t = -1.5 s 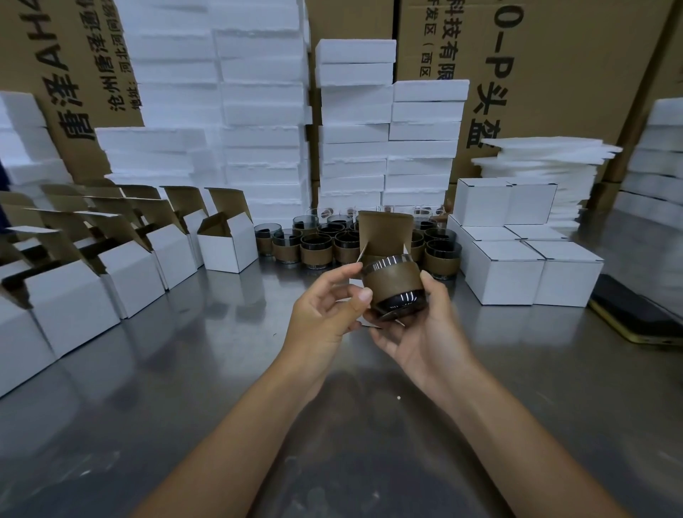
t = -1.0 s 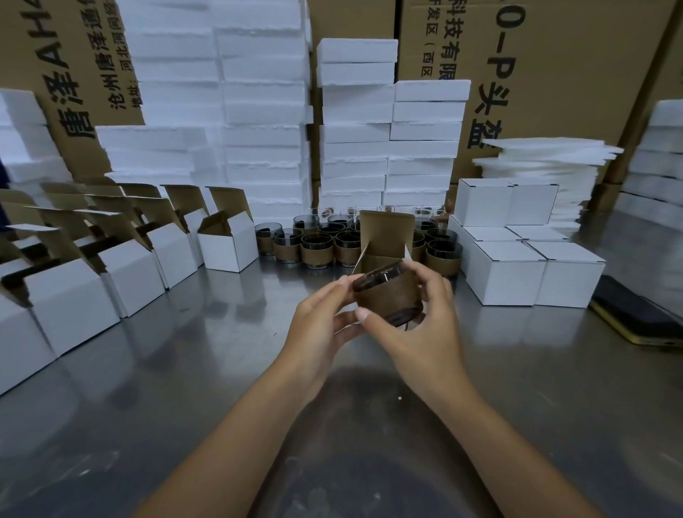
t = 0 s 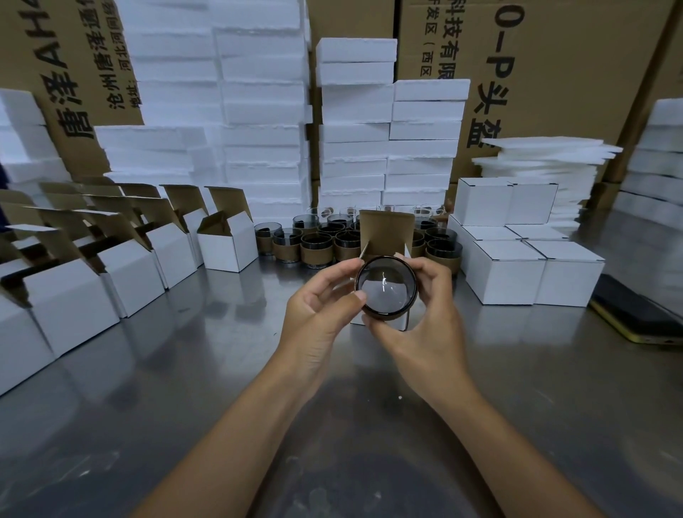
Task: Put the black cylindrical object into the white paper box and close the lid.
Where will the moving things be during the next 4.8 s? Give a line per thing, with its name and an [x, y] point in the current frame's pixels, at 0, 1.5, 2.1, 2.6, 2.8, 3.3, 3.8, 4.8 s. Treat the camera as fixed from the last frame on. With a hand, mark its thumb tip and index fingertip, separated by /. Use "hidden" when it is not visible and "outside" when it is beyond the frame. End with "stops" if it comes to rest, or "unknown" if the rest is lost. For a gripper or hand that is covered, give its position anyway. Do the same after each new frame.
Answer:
dark glass cup with brown sleeve: [385, 288] [397, 288] [394, 277] [402, 268] [412, 267] [398, 283] [378, 306] hidden
small white paper box: [384, 280] [384, 280] [385, 294] [400, 327] [404, 330] [394, 328] [389, 328] [388, 331]
left hand: [366, 295]/[364, 262] [361, 283]/[368, 263] [366, 299]/[365, 273] [390, 317]/[385, 307] [395, 319]/[382, 318] [383, 319]/[372, 315] [391, 315]/[382, 300] [358, 291]/[365, 278]
right hand: [360, 315]/[399, 264] [372, 292]/[413, 265] [364, 299]/[410, 248] [384, 280]/[429, 233] [394, 277]/[432, 233] [380, 299]/[395, 294] [398, 288]/[383, 298] [427, 268]/[400, 276]

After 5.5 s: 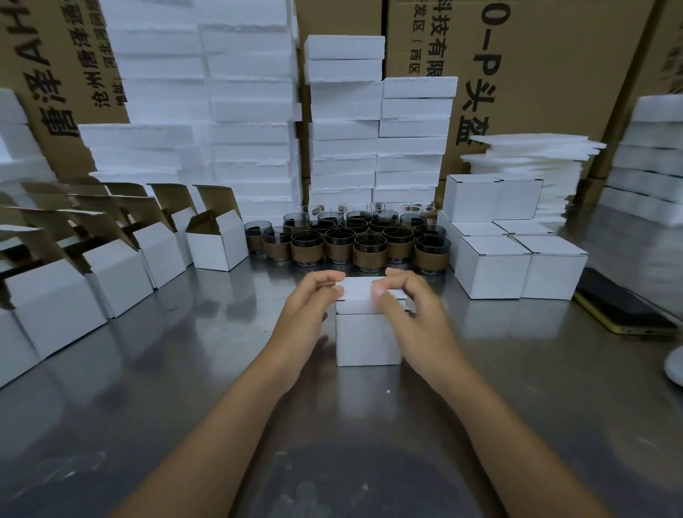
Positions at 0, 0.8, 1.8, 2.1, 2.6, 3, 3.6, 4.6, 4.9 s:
small white paper box: [369, 324] [369, 312] [530, 186] [538, 198] [527, 204] stops
small white paper box: [217, 240] [217, 240] [217, 240] [217, 240] [217, 240] [217, 240] [217, 240] [300, 236] [340, 290]
left hand: [342, 287]/[353, 275] [352, 289]/[336, 269] [349, 315]/[354, 305] [348, 322]/[359, 314] [348, 319]/[359, 311] [342, 305]/[351, 300] [227, 253]/[225, 237] [290, 219]/[292, 220] [334, 312]/[331, 301]
right hand: [373, 287]/[369, 288] [344, 326]/[391, 259] [509, 191]/[558, 149] [519, 198]/[572, 166] [503, 171]/[556, 131] [385, 274]/[381, 271] [391, 306]/[383, 296] [391, 299]/[386, 293] [394, 295]/[388, 289]

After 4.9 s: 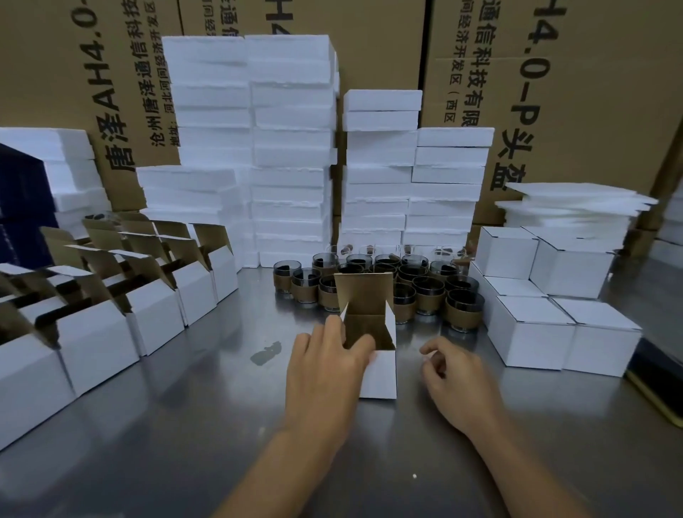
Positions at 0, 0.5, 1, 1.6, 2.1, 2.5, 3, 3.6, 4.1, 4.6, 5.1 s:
dark glass cup with brown sleeve: [464, 310] [460, 309] [450, 324] [446, 350] [413, 388] [413, 383] [417, 381] [411, 386] [406, 388] [407, 382] [408, 389]
left hand: [360, 376]/[358, 365] [393, 363]/[392, 357] [409, 384]/[414, 388] [374, 375]/[387, 384] [398, 392]/[407, 382] [393, 389]/[400, 381] [390, 380]/[394, 378] [374, 369]/[399, 371] [377, 367]/[390, 359] [403, 399]/[391, 347] [378, 370]/[392, 349]
right hand: [423, 357]/[417, 350] [441, 326]/[457, 296] [440, 320]/[451, 321] [450, 335]/[468, 330] [428, 372]/[405, 368] [428, 372]/[402, 374] [443, 357]/[392, 371] [391, 392]/[419, 354] [378, 419]/[411, 357] [383, 411]/[417, 349] [395, 394]/[416, 351]

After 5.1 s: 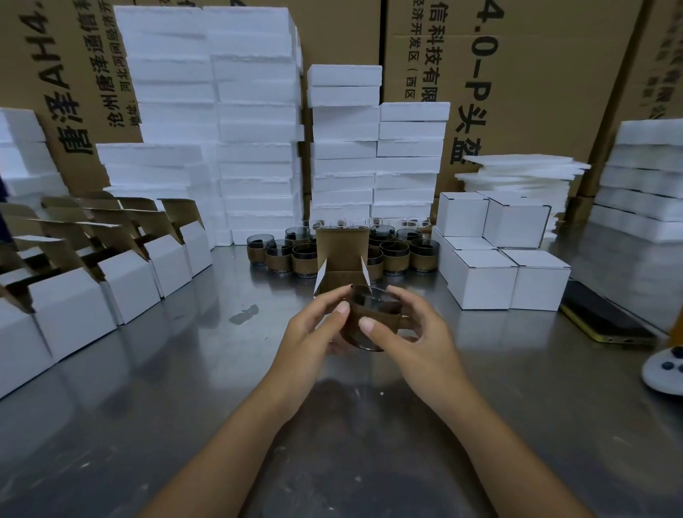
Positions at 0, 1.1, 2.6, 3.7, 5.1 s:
small white paper box: [340, 284] [340, 284] [386, 342] [385, 344] [379, 348]
dark glass cup with brown sleeve: [372, 318] [382, 309] [398, 285] [384, 322] hidden
left hand: [345, 301]/[357, 286] [349, 306]/[354, 291] [384, 352]/[372, 333] [354, 300]/[334, 264] [348, 300]/[360, 304]
right hand: [360, 322]/[378, 287] [373, 319]/[390, 286] [383, 308]/[390, 288] [416, 294]/[424, 263] [374, 311]/[379, 300]

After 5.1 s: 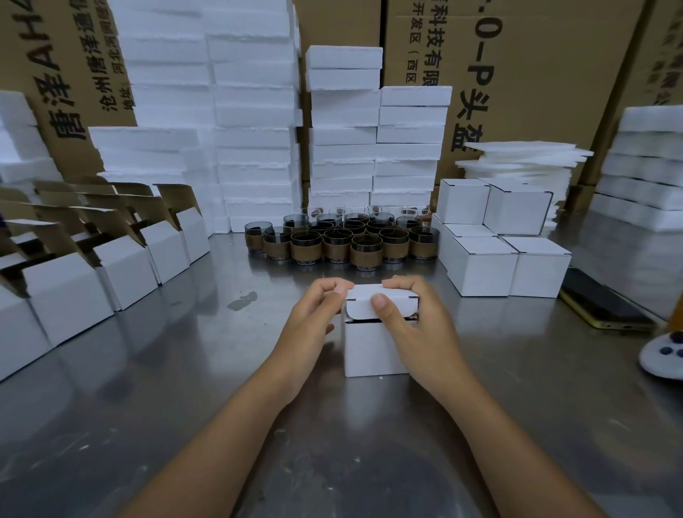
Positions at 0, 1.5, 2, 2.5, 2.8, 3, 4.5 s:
small white paper box: [379, 332] [421, 213] [470, 203] [475, 209] stops
small white paper box: [16, 325] [16, 325] [16, 325] hidden hidden hidden outside
left hand: [347, 284]/[360, 289] [347, 296]/[350, 294] [353, 312]/[358, 307] [354, 309]/[361, 300] [352, 302]/[358, 300] [348, 296]/[355, 297] outside
right hand: [374, 295]/[379, 285] [416, 229]/[435, 179] [446, 206]/[475, 177] [450, 206]/[484, 188] [381, 228]/[381, 217] [363, 324]/[367, 327] [394, 343]/[392, 346]

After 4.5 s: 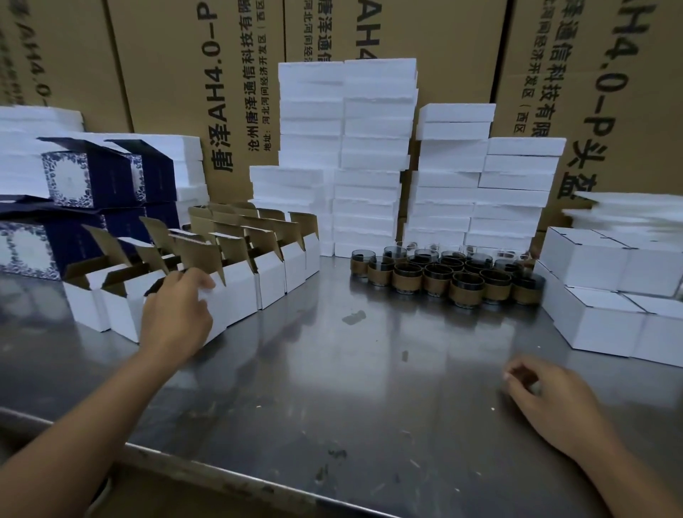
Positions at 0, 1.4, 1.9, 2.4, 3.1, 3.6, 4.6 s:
dark glass cup with brown sleeve: [466, 290] hidden hidden hidden [534, 296] [501, 333] [500, 335]
small white paper box: [192, 304] [476, 334] [465, 326] [460, 329] [458, 316] [462, 310] [462, 310]
left hand: [201, 303]/[208, 282] [476, 334]/[474, 322] [464, 323]/[468, 319] [470, 337]/[470, 335] [474, 339]/[476, 314] [474, 327]/[487, 330] [481, 331]/[477, 327]
right hand: [503, 380]/[503, 382] [489, 358]/[493, 326] [505, 315]/[507, 300] [469, 299]/[466, 286] [513, 303]/[536, 302] [504, 332]/[511, 311] [523, 317]/[478, 325]

